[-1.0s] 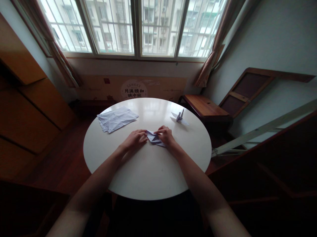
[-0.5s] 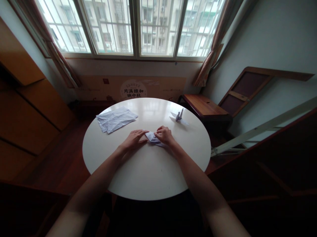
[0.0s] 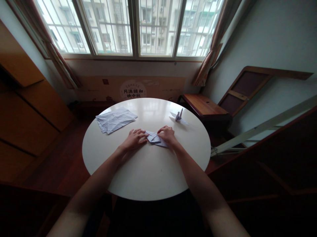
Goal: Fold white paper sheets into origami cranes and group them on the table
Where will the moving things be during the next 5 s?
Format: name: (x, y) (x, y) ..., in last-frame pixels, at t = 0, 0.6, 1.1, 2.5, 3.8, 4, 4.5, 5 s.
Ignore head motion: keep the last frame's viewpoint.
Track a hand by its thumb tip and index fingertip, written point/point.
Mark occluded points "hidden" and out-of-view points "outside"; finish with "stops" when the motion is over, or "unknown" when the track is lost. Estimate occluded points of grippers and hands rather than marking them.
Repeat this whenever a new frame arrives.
partly folded white paper: (155, 138) (150, 134) (147, 133) (149, 138) (148, 140) (146, 139) (150, 135) (152, 134)
left hand: (147, 141)/(148, 136) (148, 140)/(149, 137) (140, 135)/(143, 129) (145, 137)/(146, 136) (145, 136)/(144, 138) (143, 136)/(143, 137) (150, 139)/(150, 134) (144, 139)/(146, 142)
right hand: (159, 134)/(157, 133) (152, 138)/(149, 132) (152, 138)/(150, 138) (152, 137)/(153, 137) (153, 137)/(154, 139) (151, 137)/(151, 137) (156, 135)/(153, 133) (161, 129)/(160, 122)

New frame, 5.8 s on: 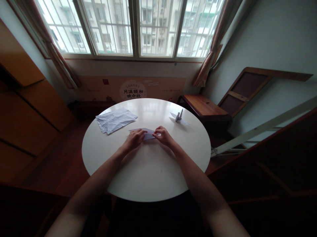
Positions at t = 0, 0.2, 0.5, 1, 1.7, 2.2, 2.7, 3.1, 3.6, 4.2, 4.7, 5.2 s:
left hand: (144, 136)/(148, 133) (143, 136)/(146, 130) (142, 136)/(147, 129) (143, 137)/(147, 135) (133, 133)/(134, 134) (130, 133)/(130, 133) (147, 139)/(148, 131) (149, 145)/(151, 135) (148, 143)/(150, 135) (142, 137)/(144, 133) (141, 134)/(143, 131) (143, 137)/(145, 133)
right hand: (152, 135)/(153, 135) (153, 135)/(153, 136) (154, 137)/(153, 135) (155, 137)/(152, 137) (157, 137)/(158, 136) (157, 136)/(158, 136) (157, 136)/(158, 136) (157, 136)/(159, 136) (160, 134)/(160, 134) (158, 134)/(158, 134) stops

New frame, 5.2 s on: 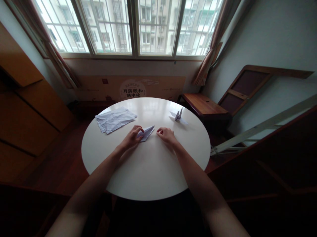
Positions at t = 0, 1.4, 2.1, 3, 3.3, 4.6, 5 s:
left hand: (143, 136)/(145, 133) (145, 140)/(148, 136) (146, 140)/(149, 138) (145, 140)/(145, 136) stops
right hand: (157, 133)/(157, 133) (158, 133)/(157, 133) (155, 132)/(156, 132) (152, 137)/(151, 136) (152, 137)/(151, 136) (153, 136)/(151, 134) (153, 136)/(151, 134)

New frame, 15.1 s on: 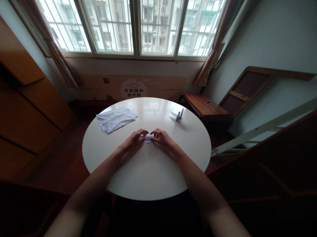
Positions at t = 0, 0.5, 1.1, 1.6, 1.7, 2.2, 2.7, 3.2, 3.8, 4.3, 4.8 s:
left hand: (145, 139)/(149, 135) (145, 139)/(148, 137) (146, 140)/(150, 138) (148, 143)/(150, 141) (148, 143)/(150, 141) (146, 138)/(149, 139) (148, 146)/(151, 136) (146, 134)/(145, 134) (144, 138)/(141, 140) (148, 147)/(148, 143) (147, 139)/(146, 140)
right hand: (151, 138)/(150, 135) (151, 139)/(148, 133) (150, 143)/(149, 138) (151, 144)/(150, 139) (151, 144)/(150, 139) (151, 144)/(149, 138) (153, 135)/(151, 136) (158, 125)/(154, 124) (150, 140)/(147, 139) (152, 138)/(151, 137) (149, 140)/(149, 139)

